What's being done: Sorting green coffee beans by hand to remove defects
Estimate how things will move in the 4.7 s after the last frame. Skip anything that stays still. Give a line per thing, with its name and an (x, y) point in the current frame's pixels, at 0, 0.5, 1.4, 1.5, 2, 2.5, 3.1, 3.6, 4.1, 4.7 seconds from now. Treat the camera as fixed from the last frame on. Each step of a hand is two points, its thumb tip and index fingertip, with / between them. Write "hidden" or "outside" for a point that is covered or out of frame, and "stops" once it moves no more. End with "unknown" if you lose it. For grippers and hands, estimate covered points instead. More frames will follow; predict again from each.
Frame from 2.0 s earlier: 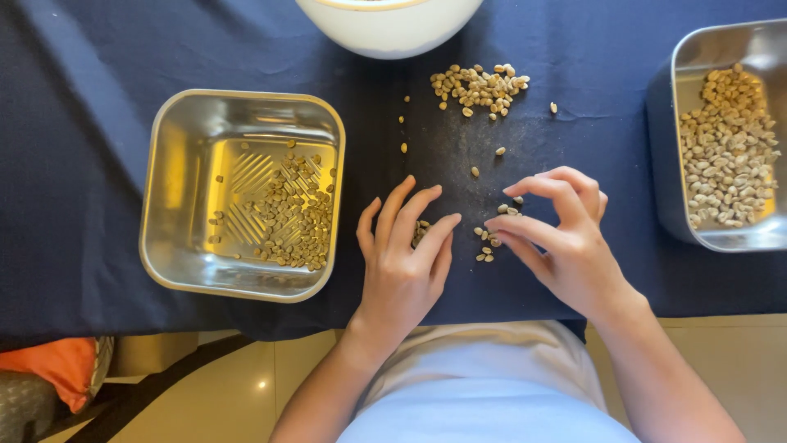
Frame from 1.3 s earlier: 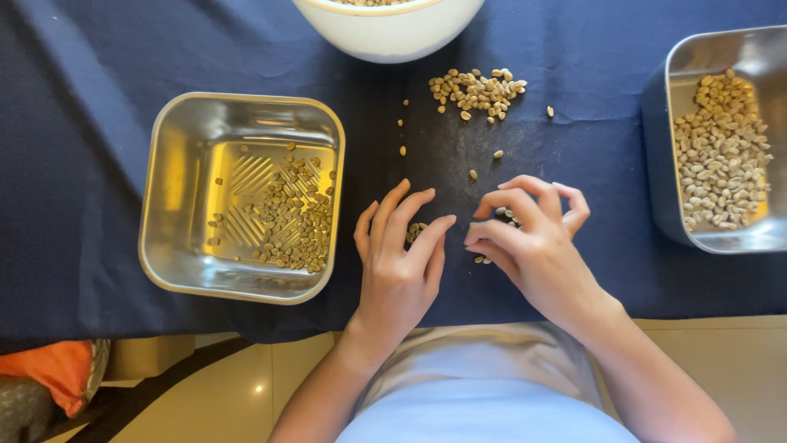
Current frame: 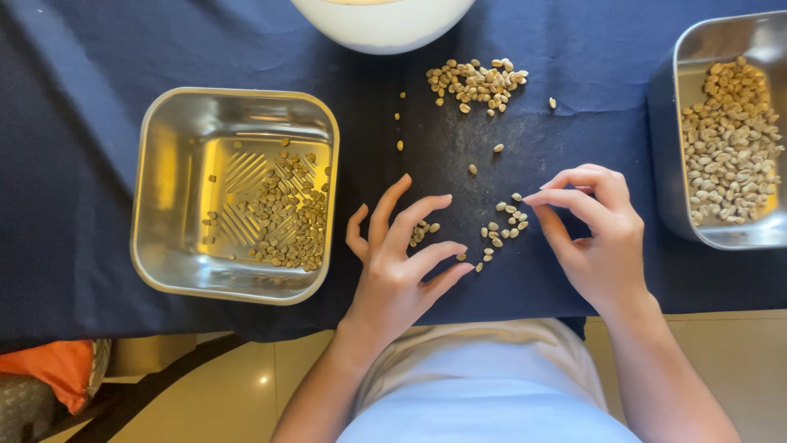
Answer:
green coffee bean: (478, 267) (478, 267) (476, 258) (474, 258) (468, 242) (471, 245) hidden hidden hidden hidden
green coffee bean: (488, 251) (488, 251) (488, 251) (488, 251) (488, 251) (488, 251) (488, 251) (483, 250) (464, 249) hidden
left hand: (470, 258)/(459, 255) (456, 240)/(456, 239) (469, 251)/(466, 253) (465, 247)/(466, 240) (461, 238)/(458, 242) (465, 235)/(456, 253) (464, 234)/(463, 245) (441, 221)/(446, 222) (436, 223)/(443, 223) (472, 248)/(470, 240)
right hand: (539, 199)/(532, 201) (538, 201)/(527, 204) (536, 200)/(524, 202) (537, 200)/(524, 201) (536, 200)/(523, 202) (535, 199)/(522, 202) (535, 199)/(522, 202) (488, 246)/(486, 251) (469, 243)/(462, 239) (710, 173)/(711, 159)

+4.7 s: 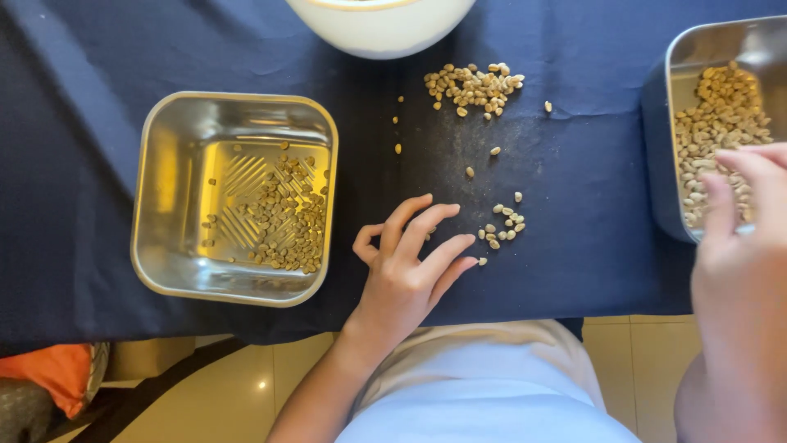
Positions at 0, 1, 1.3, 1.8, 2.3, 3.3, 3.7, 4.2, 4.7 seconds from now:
green coffee bean: hidden (486, 239) (491, 243) (482, 247) (473, 251) (451, 236) (452, 238) hidden hidden
green coffee bean: (494, 244) (494, 244) (492, 254) (492, 278) (492, 278) (489, 269) (491, 264) (491, 264) (451, 238)
left hand: (471, 250)/(468, 242) (484, 240)/(477, 240) (480, 235)/(478, 248) (478, 239)/(469, 251) (446, 242)/(463, 240) (451, 229)/(451, 235) (452, 234)/(453, 235) (449, 238)/(459, 241) (470, 246)/(465, 254)
right hand: (703, 176)/(704, 163) (514, 289)/(512, 280) (700, 197)/(701, 193) (543, 268)/(532, 255) (508, 282)/(504, 270) (496, 273)/(493, 265) (499, 276)/(498, 261) (519, 262)/(516, 254) (528, 290)/(518, 274)

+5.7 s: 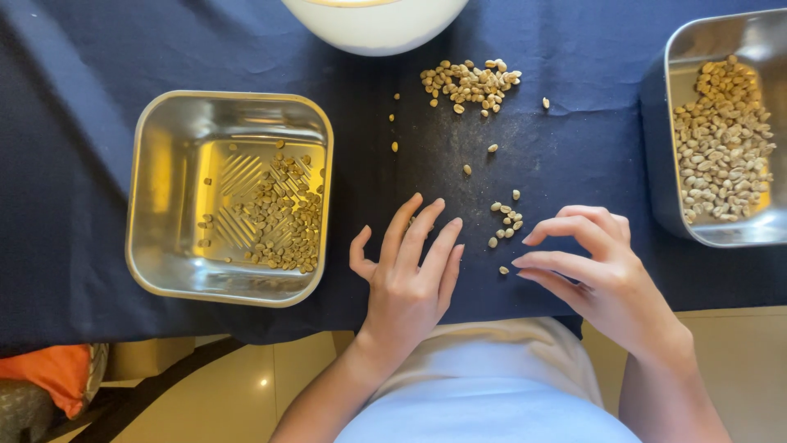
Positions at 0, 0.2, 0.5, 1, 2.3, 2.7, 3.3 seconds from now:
left hand: (456, 240)/(460, 227) (456, 242)/(460, 227) (457, 241)/(461, 227) (462, 254)/(472, 248) (503, 274)/(509, 260) (476, 237)/(479, 241) (446, 225)/(451, 220)
right hand: (524, 273)/(521, 265) (515, 278)/(514, 264) (505, 277)/(508, 271) (504, 265)/(501, 254) (631, 214)/(626, 215) (760, 173)/(755, 173) (477, 239)/(477, 235)

